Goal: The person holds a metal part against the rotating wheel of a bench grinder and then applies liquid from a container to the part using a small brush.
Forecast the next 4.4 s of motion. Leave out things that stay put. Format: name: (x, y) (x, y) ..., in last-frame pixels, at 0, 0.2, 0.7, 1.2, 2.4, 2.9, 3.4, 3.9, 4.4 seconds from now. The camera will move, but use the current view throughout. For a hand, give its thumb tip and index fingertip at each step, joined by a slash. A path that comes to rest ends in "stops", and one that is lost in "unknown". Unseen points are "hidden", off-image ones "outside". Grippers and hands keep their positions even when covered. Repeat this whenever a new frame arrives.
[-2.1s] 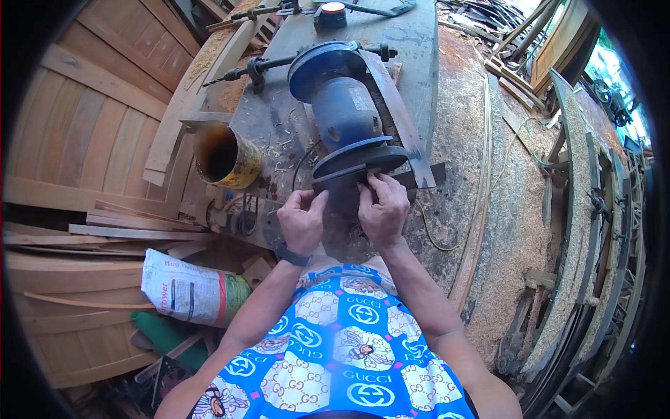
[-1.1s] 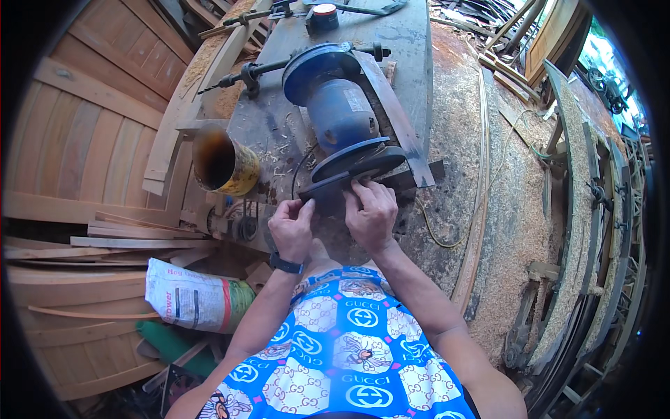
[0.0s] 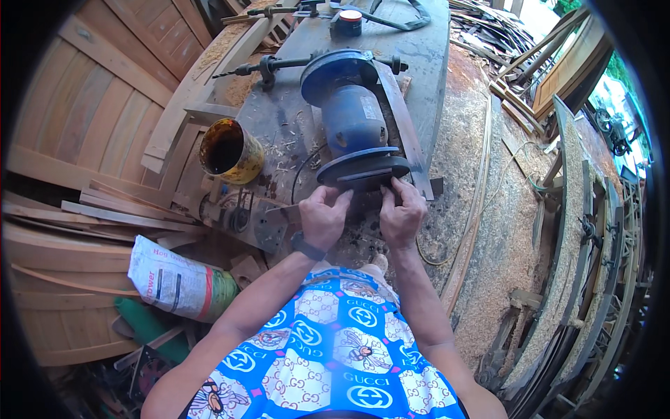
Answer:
metal blade-sharpening jig: (364, 178) (369, 179) (374, 179) (372, 180) (342, 185) (332, 189) (330, 190) (357, 179) (378, 177)
left hand: (346, 191)/(340, 194) (353, 190)/(346, 193) (358, 190)/(353, 192) (356, 192)/(351, 193) (325, 197)/(322, 199) (316, 199)/(311, 200) (312, 200)/(308, 201) (338, 192)/(334, 194) (362, 187)/(355, 191)
right hand: (389, 189)/(393, 178) (392, 190)/(396, 179) (395, 188)/(401, 179) (394, 189)/(399, 179) (365, 193)/(370, 184) (354, 195)/(359, 187) (354, 196)/(360, 187) (380, 190)/(385, 180) (398, 187)/(404, 177)

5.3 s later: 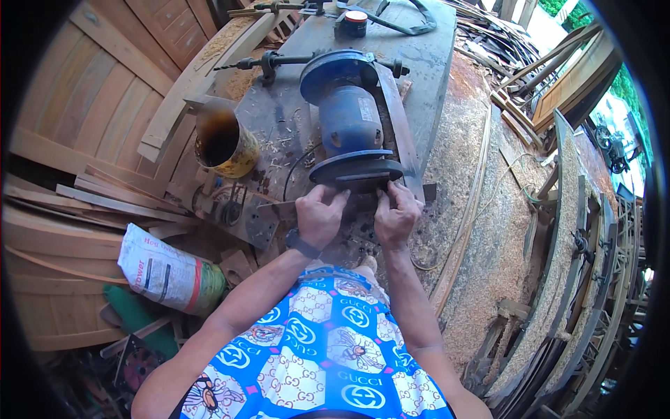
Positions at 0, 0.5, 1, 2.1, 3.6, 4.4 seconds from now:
metal blade-sharpening jig: (362, 180) (351, 183) (341, 183) (322, 186) (270, 236) (279, 223)
left hand: (346, 190)/(340, 193) (332, 193)/(326, 197) (324, 193)/(317, 196) (304, 196)/(301, 199) (246, 242)/(237, 228) (255, 235)/(249, 225)
right hand: (383, 192)/(389, 182) (373, 193)/(378, 184) (363, 193)/(370, 184) (345, 196)/(351, 187) (305, 245)/(304, 235) (307, 239)/(309, 234)

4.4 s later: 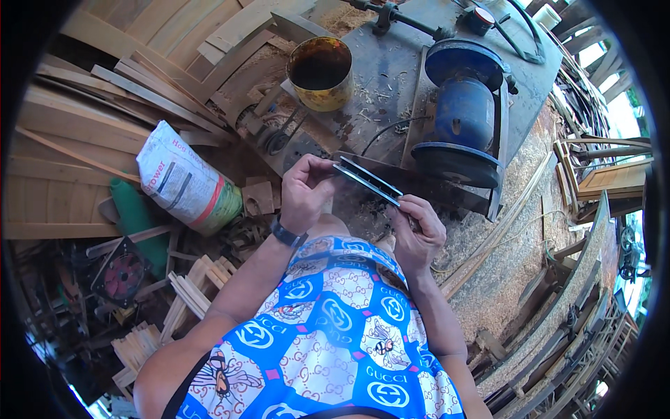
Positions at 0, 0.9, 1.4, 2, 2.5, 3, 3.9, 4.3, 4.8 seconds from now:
metal blade-sharpening jig: (368, 181) (350, 192) (364, 217) (363, 215) (358, 214) (360, 215) (362, 206) (367, 206) (369, 205)
left hand: (334, 183)/(332, 169) (340, 158)/(351, 160) (371, 183)/(376, 190) (370, 185)/(375, 190) (369, 188)/(374, 194) (370, 189)/(375, 193) (365, 182)/(370, 185) stops
right hand: (391, 209)/(398, 205) (374, 226)/(379, 201) (378, 220)/(386, 186) (383, 216)/(392, 185) (386, 216)/(399, 184) (386, 216)/(403, 183) (367, 236)/(379, 212) (361, 236)/(368, 214) (364, 236)/(366, 220)

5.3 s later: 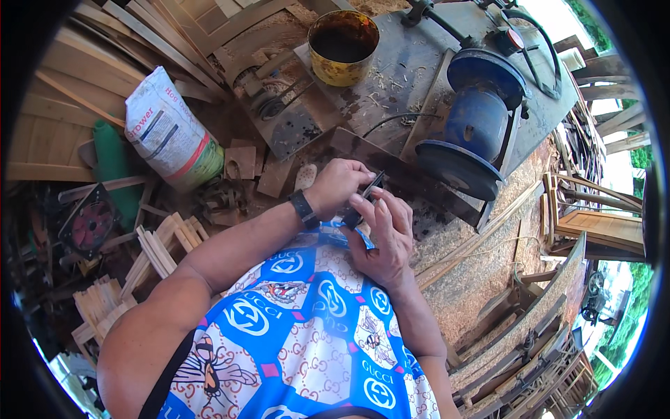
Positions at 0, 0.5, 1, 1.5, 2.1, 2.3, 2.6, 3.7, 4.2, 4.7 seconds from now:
metal blade-sharpening jig: (364, 197) (365, 199) (348, 208) (346, 203) (332, 42) hidden hidden (356, 57) (348, 35) (348, 38)
left hand: (371, 174)/(372, 183) (372, 174)/(374, 182) (365, 188)/(368, 193) (367, 178)/(370, 184) (342, 22)/(352, 35) (342, 51)/(344, 48) (345, 56)/(344, 52) (361, 56)/(366, 48) (360, 18)/(368, 24) (356, 20)/(373, 31)
right hand: (347, 226)/(355, 197) (348, 228)/(366, 201) (362, 219)/(406, 176) (361, 217)/(403, 177) (373, 204)/(407, 180) (363, 195)/(391, 177) (355, 185)/(383, 170) (335, 173)/(355, 155) (334, 165)/(353, 146) (334, 163)/(353, 143)

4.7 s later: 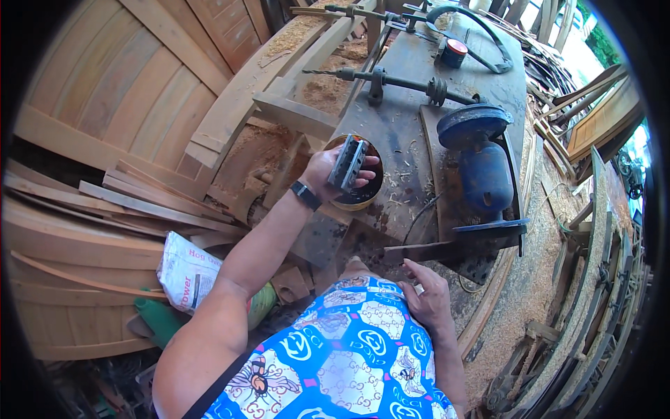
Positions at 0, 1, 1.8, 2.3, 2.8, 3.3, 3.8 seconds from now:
metal blade-sharpening jig: (348, 163) hidden (368, 150) (342, 154) (327, 174) (330, 183) (333, 181)
left hand: (343, 142)/(364, 145) (356, 176)/(352, 176) (368, 160)/(374, 142) (337, 155)/(327, 144) (325, 187)/(308, 165) (329, 198)/(339, 177) (322, 185)/(336, 169)
right hand: (401, 284)/(407, 261) (397, 285)/(404, 262) (396, 285)/(402, 262) (357, 202)/(357, 204) (357, 170)/(347, 181) (348, 180)/(341, 187) (336, 187)/(333, 193)

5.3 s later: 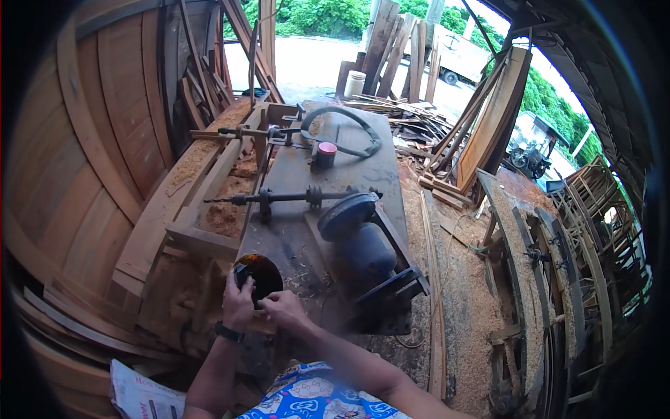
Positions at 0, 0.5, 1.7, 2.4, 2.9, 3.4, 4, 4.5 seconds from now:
metal blade-sharpening jig: (244, 275) (245, 278) (260, 294) (260, 287) (262, 294) (266, 297) (266, 298) (260, 295)
left hand: (249, 278)/(244, 270) (250, 272)/(249, 266) (256, 294)/(252, 257) (249, 285)/(260, 280) (253, 292)/(267, 286) (256, 294)/(267, 291) (254, 295)/(263, 292) (248, 292)/(258, 288)
right hand: (259, 301)/(263, 304) (262, 302)/(261, 293) (270, 300)/(267, 287) (264, 315)/(271, 261) (264, 321)/(274, 259) (272, 312)/(287, 250) (268, 320)/(269, 261) (268, 321)/(270, 261)

